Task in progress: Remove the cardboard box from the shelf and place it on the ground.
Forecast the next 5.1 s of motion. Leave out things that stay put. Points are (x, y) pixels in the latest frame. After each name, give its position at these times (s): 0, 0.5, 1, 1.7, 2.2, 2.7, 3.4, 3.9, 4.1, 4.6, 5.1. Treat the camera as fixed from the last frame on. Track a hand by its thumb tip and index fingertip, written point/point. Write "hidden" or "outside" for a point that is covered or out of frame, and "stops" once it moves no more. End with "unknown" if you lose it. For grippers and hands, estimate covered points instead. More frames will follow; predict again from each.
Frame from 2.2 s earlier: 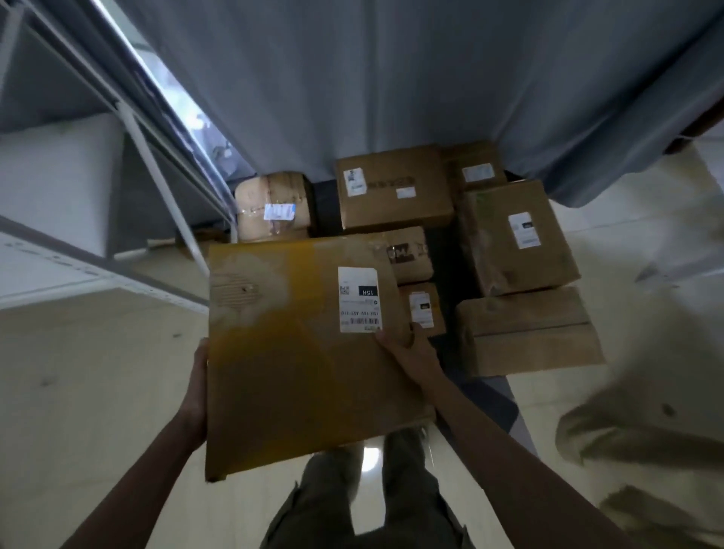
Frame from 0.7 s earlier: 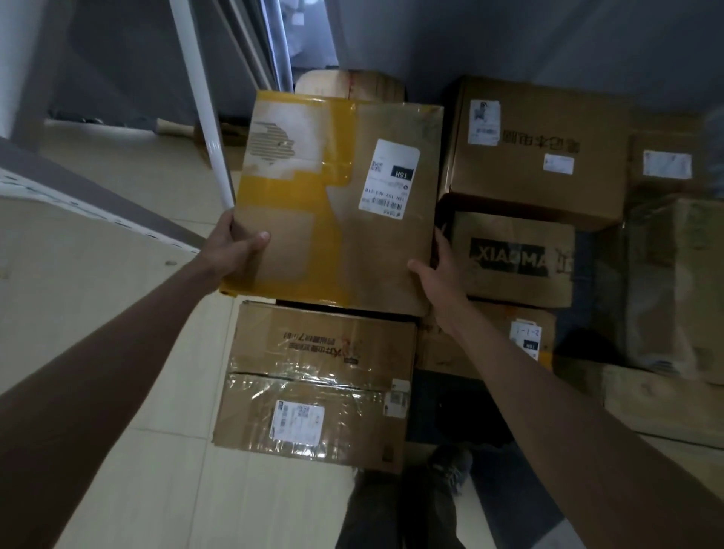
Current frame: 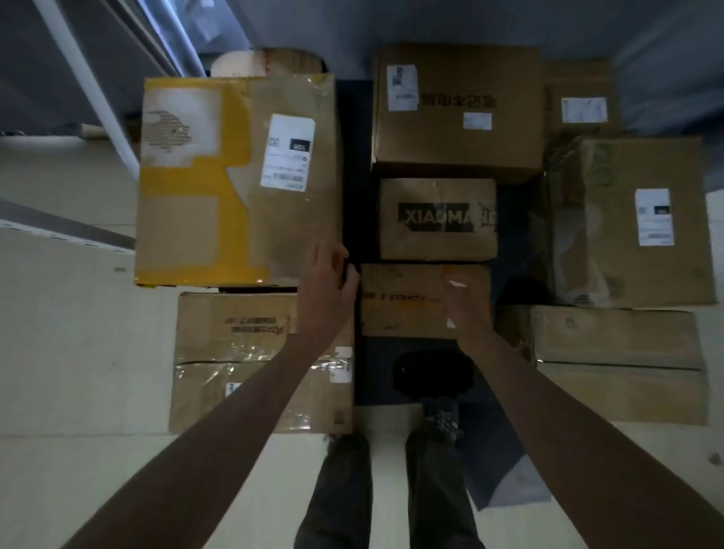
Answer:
large cardboard box with yellow tape: (238, 181) (238, 181) (238, 181) (238, 181) (238, 181) (238, 181) (238, 181) (238, 181) (238, 181) (247, 185) (260, 148)
small cardboard box with orange tape stripe: (424, 301) (422, 301) (426, 335) (431, 389) stops
XIAOMA cardboard box: (438, 218) (438, 218) (438, 218) (438, 218) (434, 234) (438, 286) (432, 306) (435, 310) stops
left hand: (349, 267)/(346, 260) (393, 307)/(373, 297) (407, 334)/(361, 317) (416, 289)/(378, 268) (415, 251)/(378, 237) (417, 308)/(384, 290) (414, 335)/(376, 309) (422, 328)/(403, 305) (411, 262)/(412, 249) (189, 220)/(133, 221) (186, 190)/(145, 175)
right hand: (447, 281)/(438, 279) (478, 318)/(480, 313) (472, 343)/(486, 341) (487, 290)/(510, 276) (479, 253)/(500, 244) (487, 304)/(500, 296) (481, 326)/(492, 308) (467, 313)/(482, 297) (428, 252)/(441, 240) (309, 223)/(337, 210) (323, 210)/(353, 177)

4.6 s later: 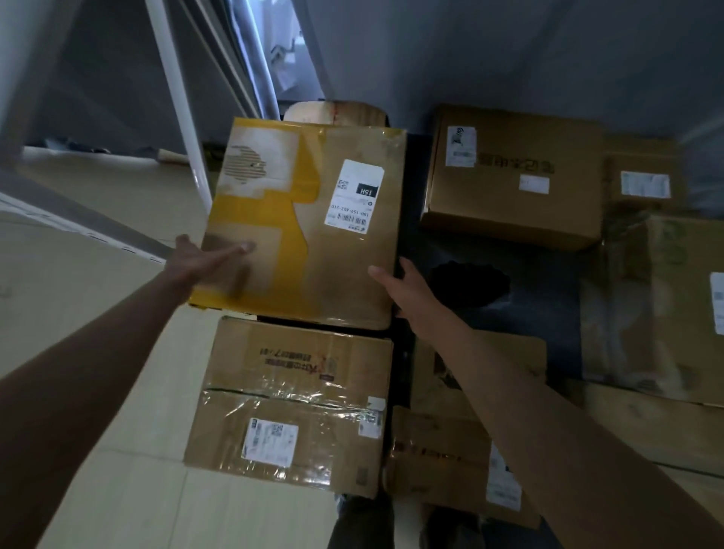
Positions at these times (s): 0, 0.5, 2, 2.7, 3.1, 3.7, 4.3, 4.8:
large cardboard box with yellow tape: (303, 221) (323, 188) (503, 232) (514, 247) (519, 254) stops
small cardboard box with orange tape stripe: (462, 464) (462, 464) (462, 464) (462, 464) (462, 464) (462, 464) (468, 471) (497, 485)
XIAOMA cardboard box: (475, 371) (475, 371) (475, 371) (475, 371) (475, 371) (499, 382) (512, 390) (512, 390)
left hand: (255, 249)/(199, 243) (260, 221)/(222, 203) (484, 219)/(439, 210) (473, 282)/(442, 252) (460, 293)/(430, 289) (470, 362)/(470, 366) (423, 409)/(400, 416) (451, 416)/(448, 430)
right hand: (369, 267)/(394, 256) (388, 256)/(419, 227) (611, 242)/(617, 234) (587, 291)/(611, 278) (577, 321)/(606, 317) (557, 396)/(550, 408) (544, 444)/(532, 456) (538, 462)/(533, 464)

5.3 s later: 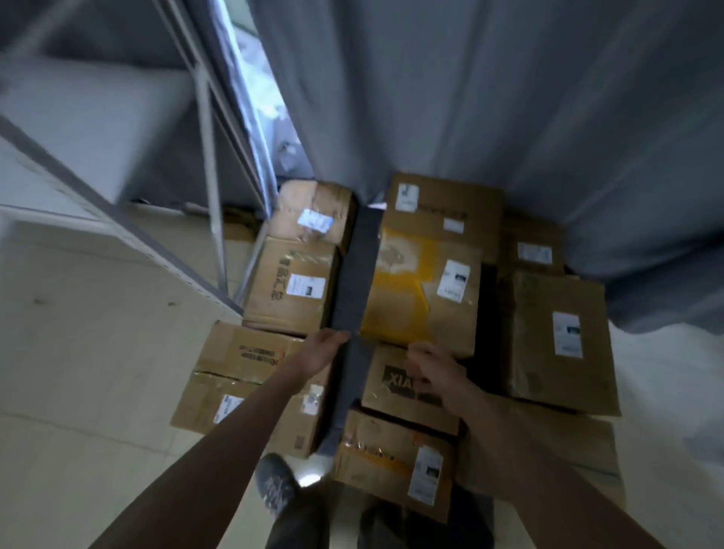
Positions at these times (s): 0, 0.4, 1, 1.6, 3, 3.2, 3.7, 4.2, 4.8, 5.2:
left hand: (348, 336)/(349, 344) (105, 289)/(120, 295) outside unknown
right hand: (411, 349)/(407, 349) (190, 285)/(194, 274) outside unknown

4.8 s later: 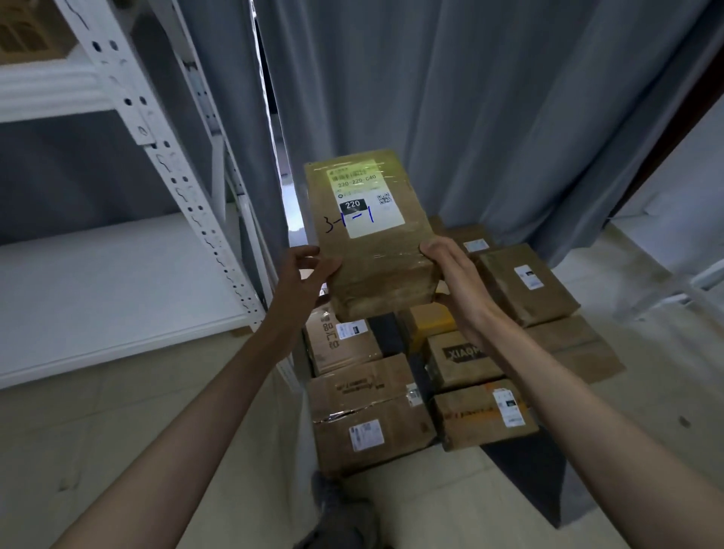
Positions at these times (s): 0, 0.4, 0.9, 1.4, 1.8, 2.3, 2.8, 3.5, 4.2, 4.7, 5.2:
small taped box with yellow-green label marked 3-1-1: (371, 232) (368, 222) (381, 246) (382, 298) (383, 316) (383, 324) (388, 334) stops
left hand: (333, 257)/(322, 250) (341, 237)/(335, 235) (362, 263)/(365, 259) (369, 324)/(369, 318) (371, 344)/(370, 338) (373, 343)/(368, 340) (382, 351)/(374, 345) (387, 366)/(371, 349) (350, 299)/(336, 297) (246, 287)/(228, 276) outside
right hand: (421, 243)/(413, 242) (393, 224)/(400, 231) (398, 252)/(404, 248) (390, 309)/(402, 300) (387, 331)/(397, 318) (396, 335)/(403, 331) (401, 349)/(407, 338) (397, 353)/(405, 345) (390, 282)/(389, 281) (274, 269)/(271, 262) outside

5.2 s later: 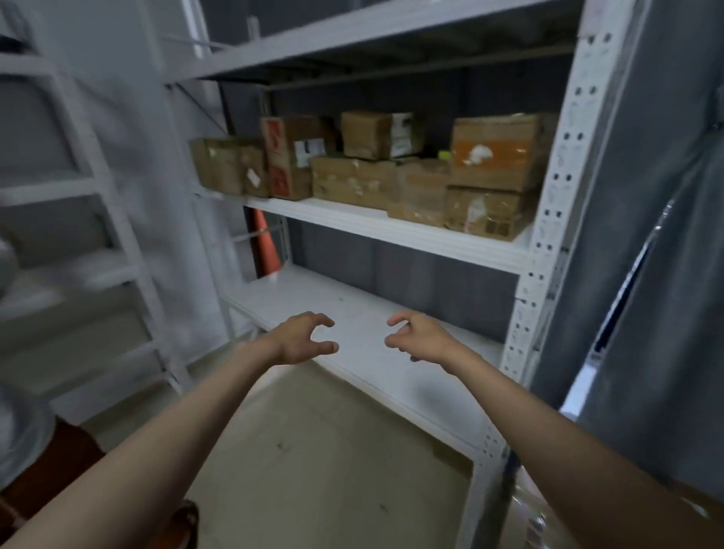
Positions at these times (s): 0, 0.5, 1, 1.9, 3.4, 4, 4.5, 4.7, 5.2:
small plain brown box with white label: (381, 135) (381, 135) (381, 135) (366, 133) (333, 192) (386, 294) (531, 391) (628, 434) outside
left hand: (335, 346)/(330, 324) (309, 268)/(304, 251) (330, 201)/(325, 189) (340, 111)/(351, 121) (309, 202)/(315, 190) (354, 304)/(366, 282) (467, 405)/(490, 365) (568, 442)/(574, 396) outside/(711, 467)
right hand: (388, 338)/(388, 325) (339, 258)/(342, 245) (367, 183)/(370, 175) (385, 125)/(396, 130) (347, 207)/(367, 196) (385, 317)/(416, 301) (543, 447)/(586, 428) (664, 492)/(700, 480) outside

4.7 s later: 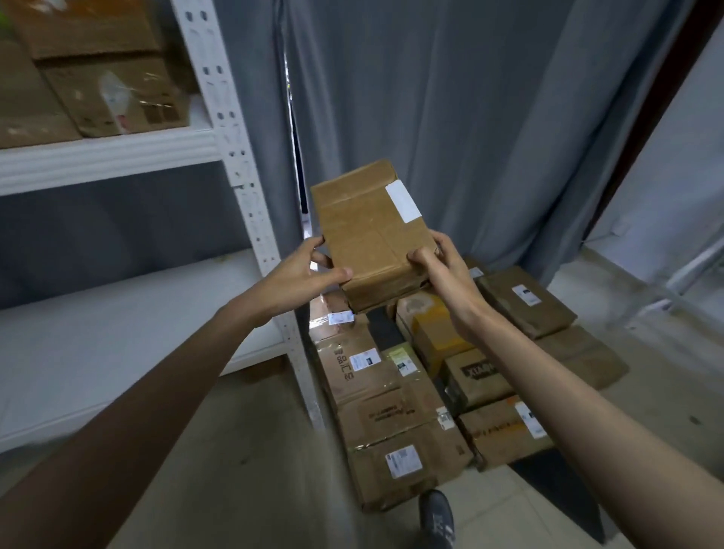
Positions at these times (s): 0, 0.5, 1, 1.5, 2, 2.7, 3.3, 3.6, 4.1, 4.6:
small plain brown box with white label: (373, 234) (421, 231) (406, 226) (384, 244) (385, 299) (387, 317) (388, 319) (390, 323) (387, 323) (387, 310)
left hand: (353, 266)/(332, 235) (424, 238)/(398, 231) (413, 224)/(395, 233) (385, 252)/(380, 256) (384, 321)/(377, 315) (385, 336)/(385, 336) (384, 311)/(377, 308) (379, 314)/(375, 315) (377, 333)/(376, 322) (376, 335)/(373, 322)
right hand: (412, 249)/(415, 231) (433, 244)/(442, 229) (409, 244)/(423, 226) (395, 252)/(400, 258) (394, 319)/(401, 315) (382, 338)/(385, 333) (379, 334)/(390, 321) (383, 339)/(388, 325) (383, 343)/(385, 331) (389, 333)/(393, 324)

